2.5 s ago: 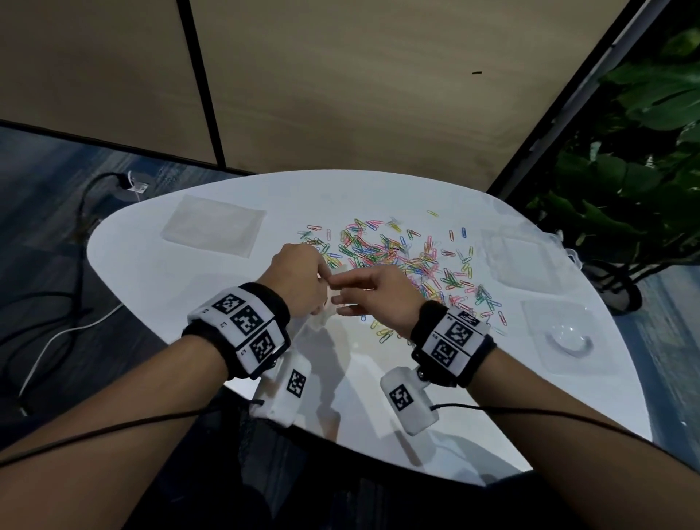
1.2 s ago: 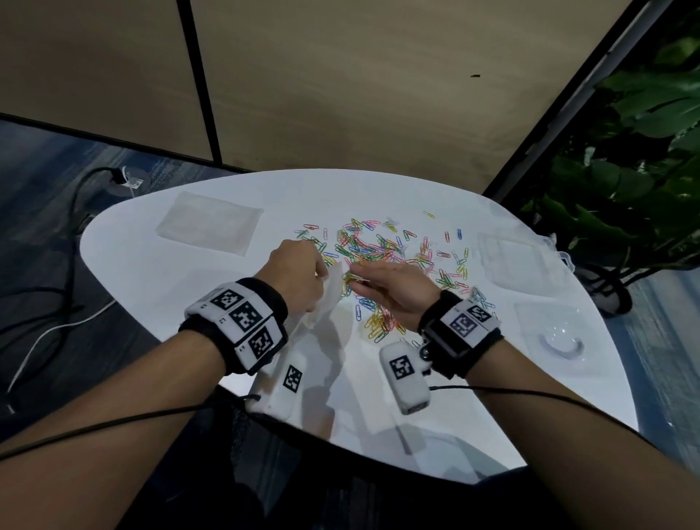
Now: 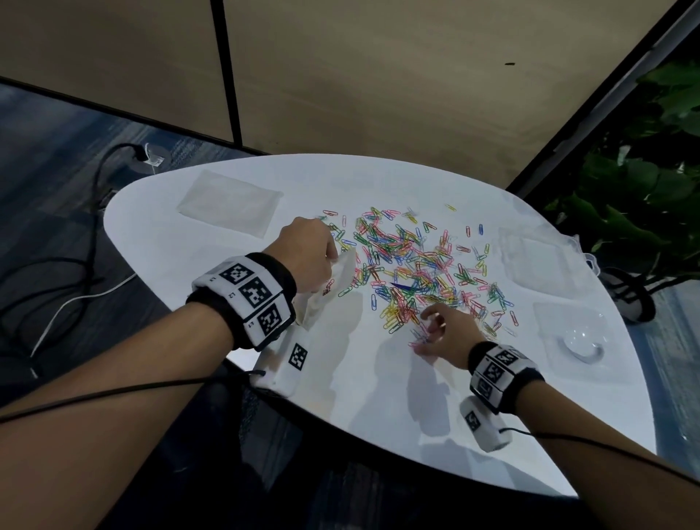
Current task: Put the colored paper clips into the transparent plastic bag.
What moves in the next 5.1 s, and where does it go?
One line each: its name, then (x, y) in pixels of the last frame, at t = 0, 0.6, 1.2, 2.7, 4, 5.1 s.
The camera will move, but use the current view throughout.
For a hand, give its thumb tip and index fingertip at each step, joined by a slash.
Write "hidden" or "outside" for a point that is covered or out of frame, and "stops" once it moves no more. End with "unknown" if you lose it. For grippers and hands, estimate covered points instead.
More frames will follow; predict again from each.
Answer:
transparent plastic bag: (330, 286) (320, 289) (317, 302) (297, 282) (297, 300) (296, 283)
left hand: (317, 261)/(336, 260) (307, 256)/(328, 260) (322, 260)/(337, 265) (273, 249)/(291, 254) (302, 255)/(316, 261) (279, 243)/(299, 244)
right hand: (414, 350)/(424, 323) (397, 301)/(394, 306) (338, 281)/(332, 277) (381, 284)/(379, 286) (326, 282)/(312, 276) (379, 294)/(367, 278)

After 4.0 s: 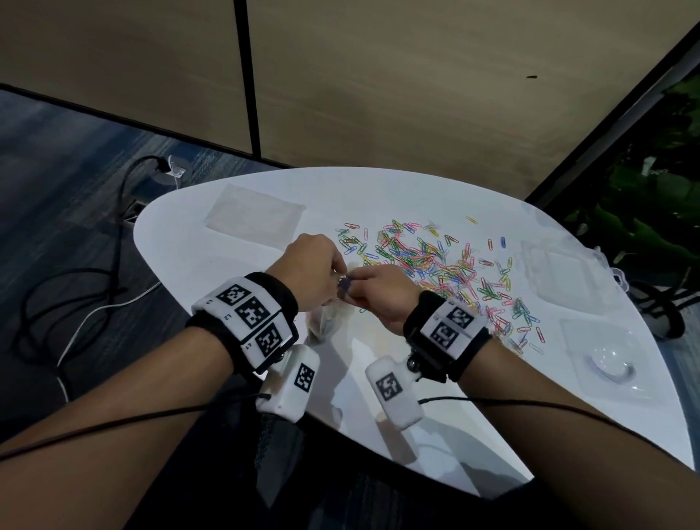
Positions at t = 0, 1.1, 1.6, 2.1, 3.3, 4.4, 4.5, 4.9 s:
transparent plastic bag: (326, 317) (325, 300) (341, 297) (351, 313) (355, 296) (354, 311) (351, 311) (354, 299)
left hand: (332, 272)/(345, 278) (310, 260)/(329, 260) (329, 266)/(343, 271) (357, 273)/(371, 271) (346, 268)/(361, 264) (357, 270)/(370, 266) (354, 272)/(367, 269) (343, 263)/(359, 258)
right hand: (353, 298)/(339, 292) (402, 309)/(390, 292) (420, 274)/(420, 275) (379, 289)/(373, 274) (417, 322)/(413, 323) (372, 288)/(369, 271) (369, 288)/(360, 274) (406, 269)/(389, 256)

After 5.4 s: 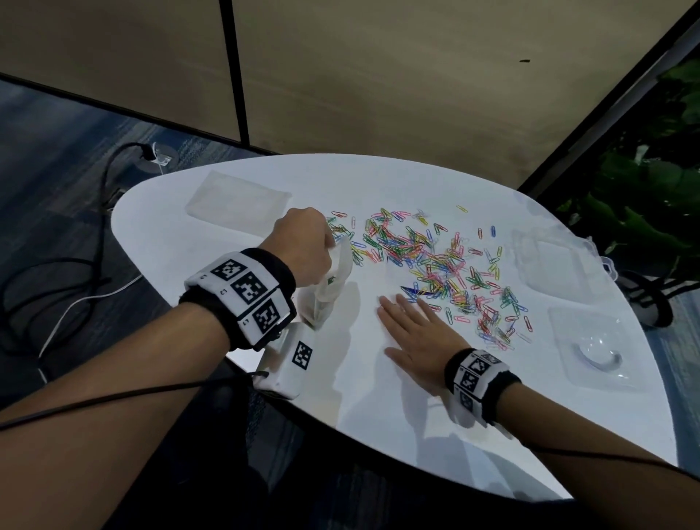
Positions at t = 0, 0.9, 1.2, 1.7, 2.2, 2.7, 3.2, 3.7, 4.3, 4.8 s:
transparent plastic bag: (330, 284) (344, 282) (347, 293) (336, 300) (349, 282) (352, 284) (357, 283) (402, 281) (420, 308) (422, 287)
colored paper clips: (435, 266) (435, 266) (385, 257) (443, 253) (443, 253) (443, 253) (443, 253) (460, 266) (483, 262) (483, 262)
left hand: (316, 248)/(332, 245) (333, 253)/(349, 248) (339, 258)/(355, 261) (342, 254)/(355, 250) (334, 250)/(352, 247) (339, 250)/(356, 251) (345, 252)/(357, 249) (383, 268)/(390, 273) (426, 267)/(441, 271) (411, 258)/(418, 261)
right hand: (388, 345)/(382, 306) (442, 260)/(442, 257) (374, 256)/(373, 258) (360, 269)/(348, 265) (421, 276)/(419, 262) (433, 314)/(430, 288) (469, 295)/(467, 293) (436, 260)/(429, 260) (456, 275)/(437, 272) (468, 345)/(484, 306)

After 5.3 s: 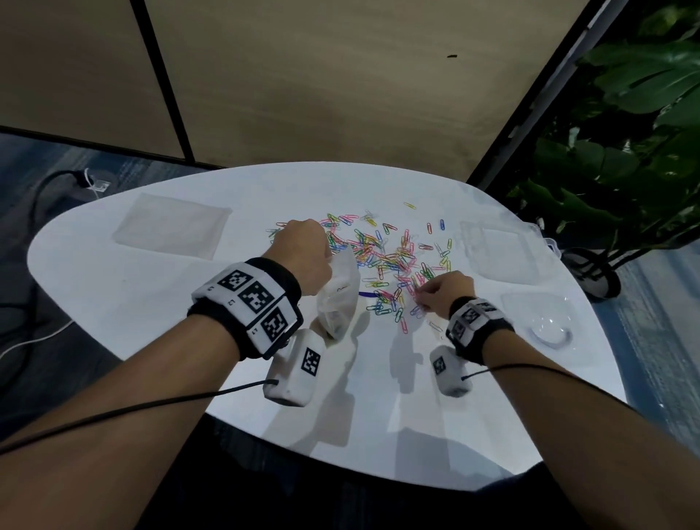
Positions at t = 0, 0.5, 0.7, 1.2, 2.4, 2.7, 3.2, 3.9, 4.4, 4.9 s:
transparent plastic bag: (339, 293) (337, 305) (331, 309) (324, 312) (291, 292) (296, 294) (322, 298) (336, 287) (325, 291) (321, 292)
colored paper clips: (388, 264) (354, 252) (350, 269) (362, 249) (362, 249) (362, 249) (341, 261) (373, 255) stops
left hand: (318, 260)/(330, 261) (319, 265)/(336, 268) (324, 270)/(339, 268) (320, 266)/(336, 265) (262, 258)/(282, 259) (273, 263)/(294, 262) (316, 265)/(324, 267) (321, 263)/(336, 258) (310, 260)/(327, 255) (309, 262)/(326, 258)
right hand: (415, 293)/(417, 300) (354, 254)/(350, 255) (347, 283)/(344, 276) (345, 287)/(326, 291) (373, 288)/(368, 281) (382, 279)/(378, 277) (342, 268)/(338, 264) (439, 301)/(458, 288) (422, 282)/(433, 270) (421, 282)/(420, 284)

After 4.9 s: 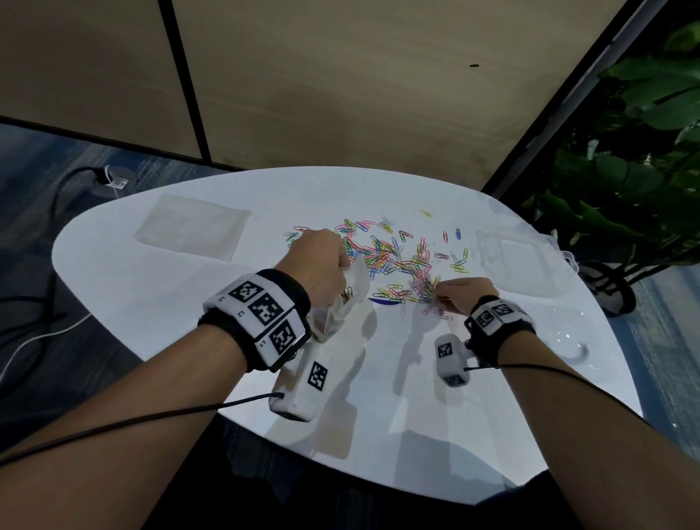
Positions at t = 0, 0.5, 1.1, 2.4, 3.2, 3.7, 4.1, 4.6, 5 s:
transparent plastic bag: (342, 298) (341, 306) (346, 295) (336, 298) (333, 312) (338, 298) (337, 301) (325, 298) (328, 299)
colored paper clips: (396, 264) (368, 269) (386, 254) stops
left hand: (332, 268)/(347, 264) (337, 268)/(350, 268) (330, 264)/(344, 261) (325, 266)/(342, 264) (333, 265)/(348, 265) (324, 267)/(337, 265) (321, 273)/(336, 270) (304, 265)/(323, 264) (308, 267)/(326, 268)
right hand: (438, 291)/(437, 292) (369, 263)/(364, 262) (446, 323)/(453, 306) (425, 283)/(425, 289) (354, 277)/(347, 279) (441, 307)/(439, 293) (420, 346)/(438, 328) (396, 295)/(392, 275) (404, 290)/(402, 295)

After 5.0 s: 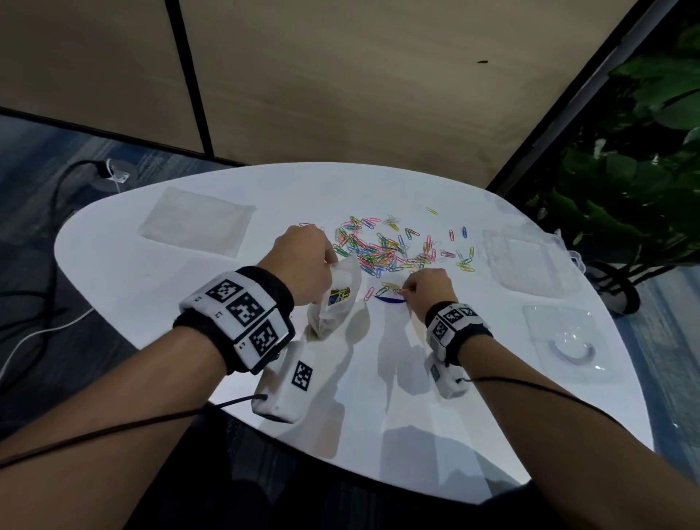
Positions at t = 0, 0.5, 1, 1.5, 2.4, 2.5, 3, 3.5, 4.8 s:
transparent plastic bag: (337, 297) (344, 301) (356, 287) (354, 293) (356, 290) (354, 288) (348, 300) (349, 286) (350, 294)
left hand: (317, 264)/(335, 265) (333, 265)/(348, 271) (344, 255)/(356, 255) (351, 255)/(363, 254) (349, 256)/(362, 259) (347, 254)/(359, 256) (349, 254)/(361, 253) (338, 252)/(352, 255) (346, 265)/(358, 273)
right hand: (410, 288)/(408, 293) (370, 256)/(360, 257) (422, 233)/(422, 221) (441, 238)/(445, 227) (420, 248)/(416, 246) (408, 241)/(398, 236) (379, 268)/(368, 262) (465, 253)/(469, 249) (373, 251)/(371, 249)

